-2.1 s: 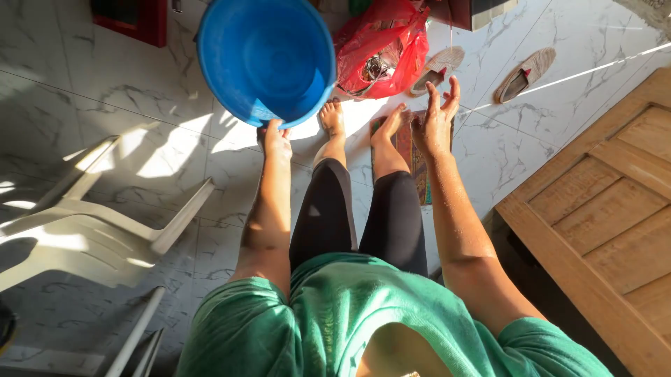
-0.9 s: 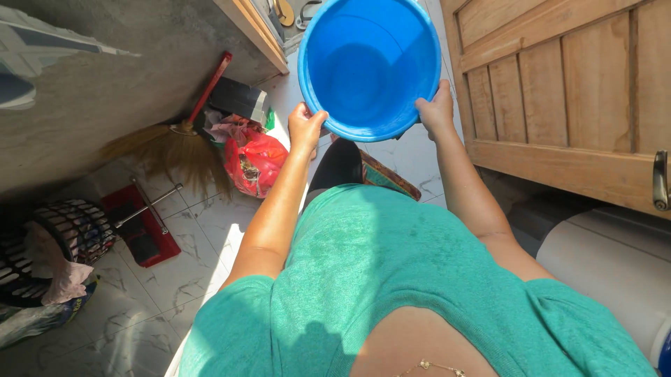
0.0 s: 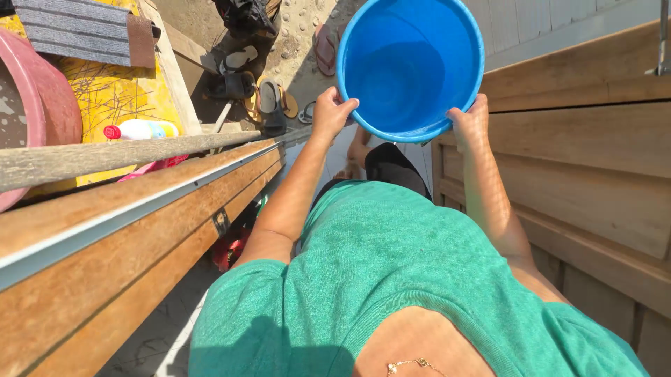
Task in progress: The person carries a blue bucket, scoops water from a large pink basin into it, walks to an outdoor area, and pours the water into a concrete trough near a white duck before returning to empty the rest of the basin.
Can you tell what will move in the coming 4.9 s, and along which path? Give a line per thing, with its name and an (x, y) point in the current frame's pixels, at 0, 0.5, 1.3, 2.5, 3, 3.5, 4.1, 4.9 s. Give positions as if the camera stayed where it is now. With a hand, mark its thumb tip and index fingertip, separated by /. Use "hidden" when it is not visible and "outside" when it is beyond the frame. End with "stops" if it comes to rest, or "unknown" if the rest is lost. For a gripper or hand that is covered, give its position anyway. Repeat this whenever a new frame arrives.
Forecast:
blue plastic bucket: (410, 67) outside outside outside outside outside outside outside
left hand: (356, 101)/(351, 101) outside outside outside outside outside outside outside
right hand: (450, 110)/(464, 97) outside outside outside outside outside outside outside

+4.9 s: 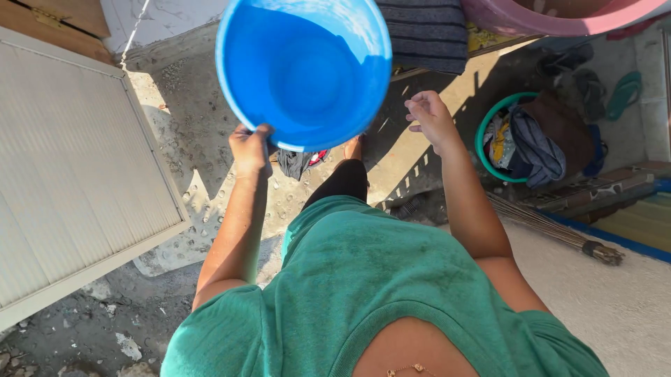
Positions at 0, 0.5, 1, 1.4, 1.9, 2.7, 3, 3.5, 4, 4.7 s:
blue plastic bucket: (304, 65) (297, 7) outside outside outside outside (360, 8) outside outside outside
gray striped mat: (421, 34) (421, 34) (428, 46) (517, 105) (612, 138) (549, 154) (550, 154) (584, 145) (584, 145) hidden
left hand: (272, 127)/(272, 126) (278, 82)/(274, 78) (299, 42)/(294, 38) (345, 47)/(339, 42) (332, 47)/(315, 46) (348, 64)/(347, 30) (348, 64)/(354, 34) (330, 47)/(310, 46) (332, 32)/(292, 26) (338, 20)/outside
right hand: (412, 101)/(413, 99) (428, 65)/(424, 80) (422, 67)/(420, 71) (506, 134)/(502, 132) (596, 160)/(588, 162) (534, 175)/(520, 184) (536, 171)/(524, 178) (549, 143)/(547, 151) (620, 1)/outside outside

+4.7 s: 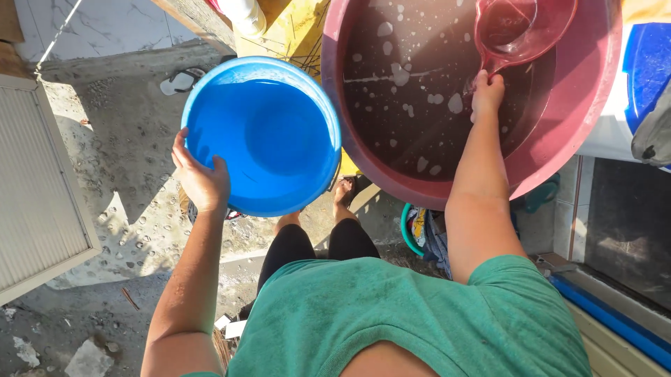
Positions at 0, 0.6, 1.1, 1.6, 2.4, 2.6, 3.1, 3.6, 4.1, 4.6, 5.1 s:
red plastic water dipper: (519, 23) (428, 62) (403, 102) (351, 122) (393, 101) (494, 85) (429, 81) (412, 89) (366, 112) (318, 113) (492, 89)
left hand: (213, 157)/(182, 130) (215, 157)/(185, 127) (224, 151)/(187, 120) (229, 147)/(191, 116) (227, 148)/(199, 122) (225, 150)/(200, 124) (221, 154)/(198, 126) (223, 151)/(199, 125) (226, 150)/(199, 123) (228, 149)/(203, 123) (221, 151)/(197, 125)
right hand: (484, 68)/(485, 72) (419, 96)/(418, 104) (404, 132)/(408, 140) (368, 148)/(372, 151) (400, 125)/(414, 125) (476, 112)/(487, 112) (417, 117)/(422, 119) (413, 127)/(413, 133) (379, 151)/(381, 154) (349, 155)/(361, 150) (469, 120)/(482, 120)

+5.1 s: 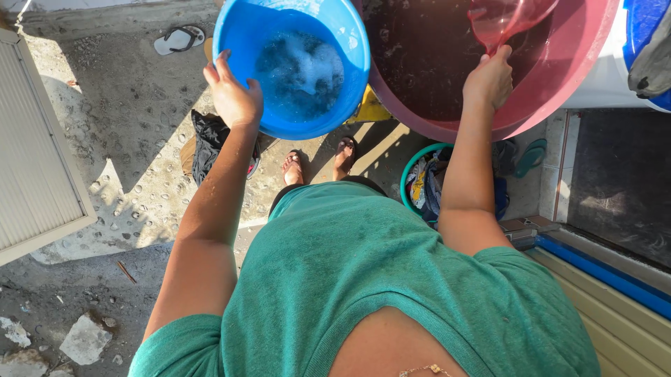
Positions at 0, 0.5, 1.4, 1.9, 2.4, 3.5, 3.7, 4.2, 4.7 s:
red plastic water dipper: (511, 16) (456, 25) (400, 22) (358, 27) (479, 20) (429, 18) (416, 20) (358, 27) (479, 18)
right hand: (484, 54)/(496, 53) (437, 71)/(441, 73) (405, 74)/(407, 75) (379, 80)/(389, 70) (462, 54)/(475, 49) (426, 66)/(428, 70) (417, 70)/(417, 69) (377, 80)/(386, 72) (459, 59)/(471, 58)

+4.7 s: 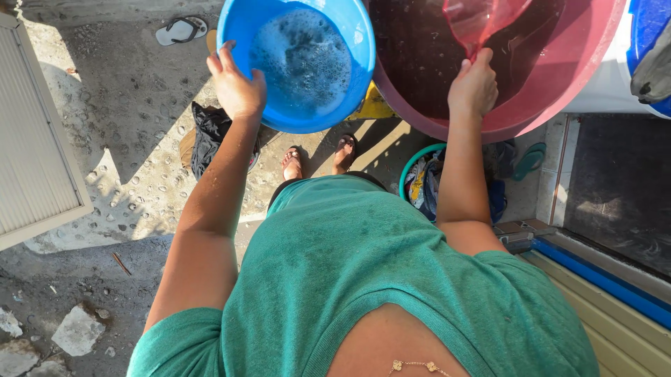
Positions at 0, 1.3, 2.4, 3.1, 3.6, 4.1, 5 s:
red plastic water dipper: (484, 18) (432, 14) (509, 11) (434, 27) (440, 17) (368, 23) (521, 48)
right hand: (464, 59)/(476, 58) (430, 66)/(434, 73) (483, 50)/(495, 48) (427, 64)/(424, 67) (434, 63)/(436, 64) (387, 70)/(394, 64) (493, 85)/(500, 82)

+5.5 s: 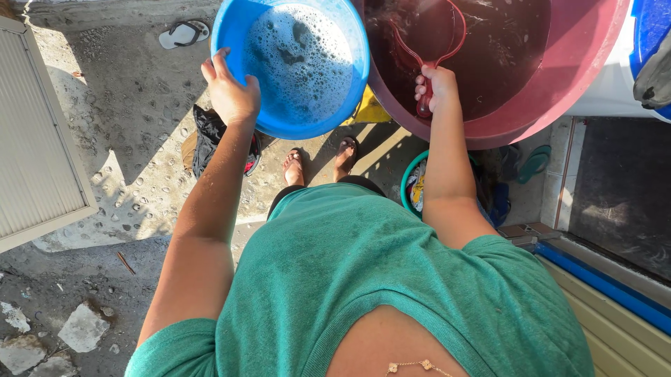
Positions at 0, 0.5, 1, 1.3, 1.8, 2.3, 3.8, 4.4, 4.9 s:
red plastic water dipper: (428, 29) (420, 23) (348, 26) (342, 24) (527, 56) (428, 33) (351, 27) (520, 60) (423, 31)
right hand: (424, 68)/(424, 69) (418, 71)/(422, 76) (372, 77)/(380, 72) (371, 72)/(377, 62) (495, 86)/(507, 86) (421, 69)/(422, 71) (381, 80)/(387, 66) (487, 94)/(501, 90) (424, 69)/(421, 69)

